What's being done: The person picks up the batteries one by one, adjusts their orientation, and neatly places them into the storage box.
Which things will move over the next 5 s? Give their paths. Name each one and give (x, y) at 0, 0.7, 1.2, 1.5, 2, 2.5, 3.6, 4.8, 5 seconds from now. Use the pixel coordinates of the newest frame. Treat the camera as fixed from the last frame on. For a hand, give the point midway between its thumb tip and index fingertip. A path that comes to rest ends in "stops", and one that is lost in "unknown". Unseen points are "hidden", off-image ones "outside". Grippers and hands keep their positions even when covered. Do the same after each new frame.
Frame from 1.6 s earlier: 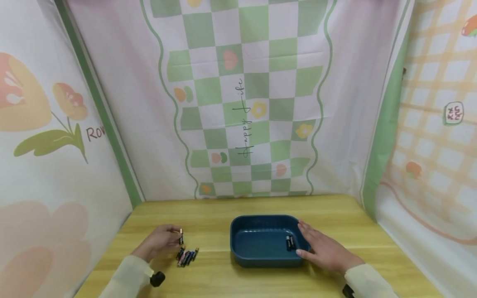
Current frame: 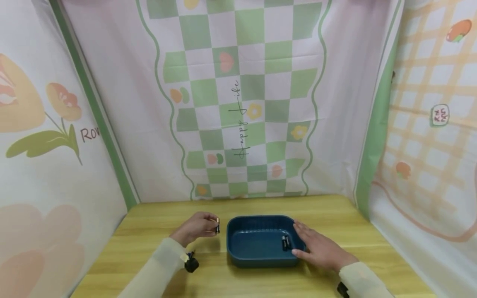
black battery with copper top: (218, 226) (236, 223) (247, 223) (254, 226) (259, 228) (265, 229) (276, 241) (281, 245) (281, 245)
left hand: (228, 222) (246, 219) (257, 218) (265, 224) (271, 225) (277, 226) (288, 239) (291, 241) (291, 241)

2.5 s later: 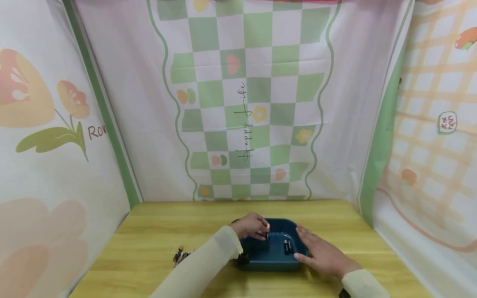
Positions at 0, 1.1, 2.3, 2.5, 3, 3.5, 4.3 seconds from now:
black battery with copper top: (268, 232) (278, 245) (283, 249) stops
left hand: (279, 230) (290, 242) (293, 245) (293, 245) (288, 241) (277, 238) (258, 227)

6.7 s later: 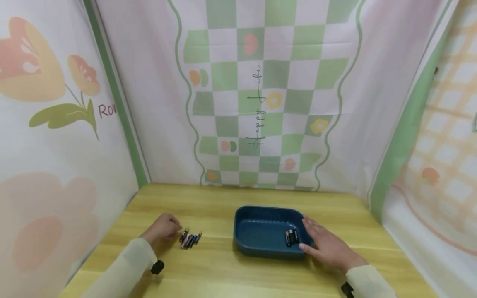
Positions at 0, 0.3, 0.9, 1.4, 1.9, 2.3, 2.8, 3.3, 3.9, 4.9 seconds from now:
black battery with gold top: (184, 236) (184, 236) (181, 236) (180, 236) (179, 229) (179, 230) (185, 224) (201, 219) (219, 214) (243, 213)
left hand: (191, 227) (192, 228) (193, 231) (190, 231) (190, 226) (189, 225) (195, 220) (212, 215) (229, 209) (254, 210)

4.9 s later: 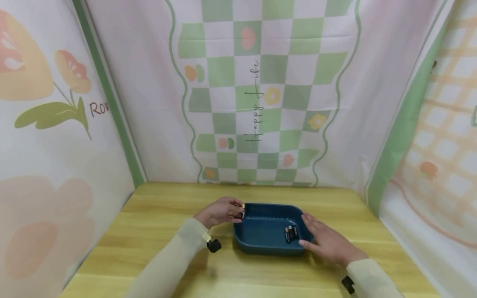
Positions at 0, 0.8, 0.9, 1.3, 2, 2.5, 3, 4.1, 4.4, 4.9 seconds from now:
black battery with gold top: (243, 211) (262, 214) (265, 214) (272, 219) (282, 228) (282, 231) stops
left hand: (254, 208) (273, 211) (275, 212) (284, 217) (293, 226) (292, 229) (291, 228) (292, 230) (292, 228) (289, 228)

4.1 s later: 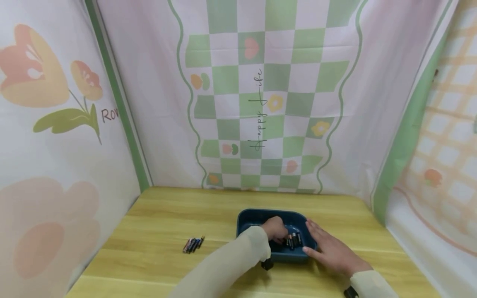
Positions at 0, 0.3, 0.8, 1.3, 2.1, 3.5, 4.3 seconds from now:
left hand: (296, 236) (295, 234) (292, 234) (282, 234) (264, 225) (217, 226) (200, 234)

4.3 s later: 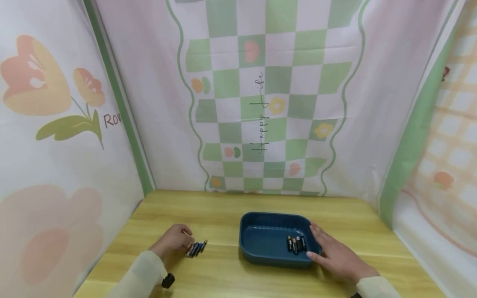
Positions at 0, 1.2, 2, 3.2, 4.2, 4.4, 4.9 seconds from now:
pink battery: (188, 249) (189, 243) (190, 235) (207, 223) (230, 215) (234, 214) (244, 215)
left hand: (202, 238) (199, 243) (201, 233) (219, 222) (242, 214) (246, 211) (256, 212)

